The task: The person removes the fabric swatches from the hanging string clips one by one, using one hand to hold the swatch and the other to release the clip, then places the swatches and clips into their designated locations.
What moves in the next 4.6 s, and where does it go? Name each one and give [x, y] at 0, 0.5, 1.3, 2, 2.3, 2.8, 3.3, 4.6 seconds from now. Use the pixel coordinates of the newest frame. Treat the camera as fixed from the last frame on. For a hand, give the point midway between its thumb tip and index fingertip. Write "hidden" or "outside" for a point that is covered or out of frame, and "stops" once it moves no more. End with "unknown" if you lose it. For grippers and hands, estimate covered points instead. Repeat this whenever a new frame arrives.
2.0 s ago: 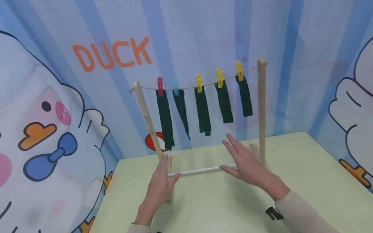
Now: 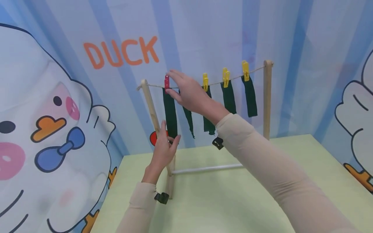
long dark green fabric strip: [170, 116] [173, 118] [173, 118] [172, 118] [172, 118] [172, 118] [174, 130] [182, 161]
red clothespin: [167, 83] [166, 83] [166, 85] [167, 87] [167, 87] [165, 83] [168, 80] [253, 142]
left hand: [174, 126] [173, 122] [173, 125] [173, 125] [173, 126] [172, 126] [173, 127] [178, 150]
right hand: [168, 86] [165, 86] [166, 87] [166, 88] [166, 84] [165, 78] [170, 77] [244, 139]

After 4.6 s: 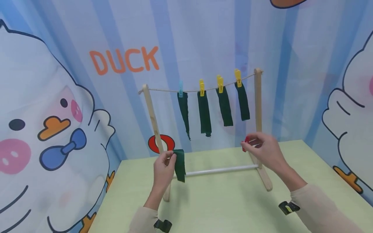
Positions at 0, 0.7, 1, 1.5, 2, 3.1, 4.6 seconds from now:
long dark green fabric strip: [180, 162] [185, 183] [184, 198] [180, 205] [179, 207] [175, 206] [173, 209]
red clothespin: [246, 144] [273, 185] [283, 195] [282, 202] [282, 204] stops
left hand: [176, 151] [182, 171] [180, 182] [177, 194] [175, 199] [171, 199] [169, 194]
right hand: [238, 140] [260, 177] [271, 185] [268, 189] [269, 193] [268, 192] [265, 181]

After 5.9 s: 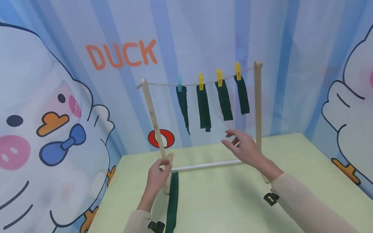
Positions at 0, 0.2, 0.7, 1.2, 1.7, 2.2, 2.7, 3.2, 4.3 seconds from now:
left hand: [172, 159] [171, 153] [171, 144] [176, 132] [177, 123] [182, 117] [185, 112] [185, 114] [186, 117]
right hand: [220, 136] [216, 133] [206, 123] [198, 109] [187, 95] [183, 87] [180, 82] [177, 80] [178, 83]

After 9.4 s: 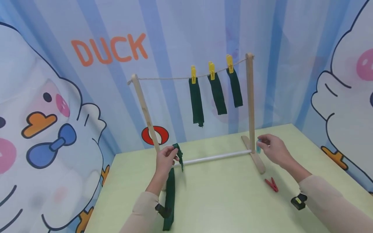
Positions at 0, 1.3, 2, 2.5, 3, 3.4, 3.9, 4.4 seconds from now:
tapered dark green fabric strip: [179, 153] [180, 167] [181, 175] [181, 180] [179, 184] [180, 187] [180, 190] [179, 192]
light blue clothespin: [259, 146] [282, 179] stops
left hand: [178, 146] [179, 158] [180, 163] [178, 169] [178, 176] [179, 180] [178, 186] [178, 174]
right hand: [251, 138] [273, 168] stops

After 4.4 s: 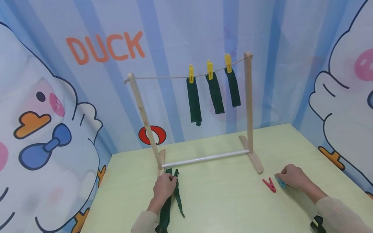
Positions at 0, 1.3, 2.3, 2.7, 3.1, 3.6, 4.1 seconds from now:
left hand: [176, 175] [172, 164] [180, 137] [180, 130] [183, 123] [185, 119] unknown
right hand: [272, 170] [268, 161] [238, 127] [227, 110] [213, 88] [199, 76] unknown

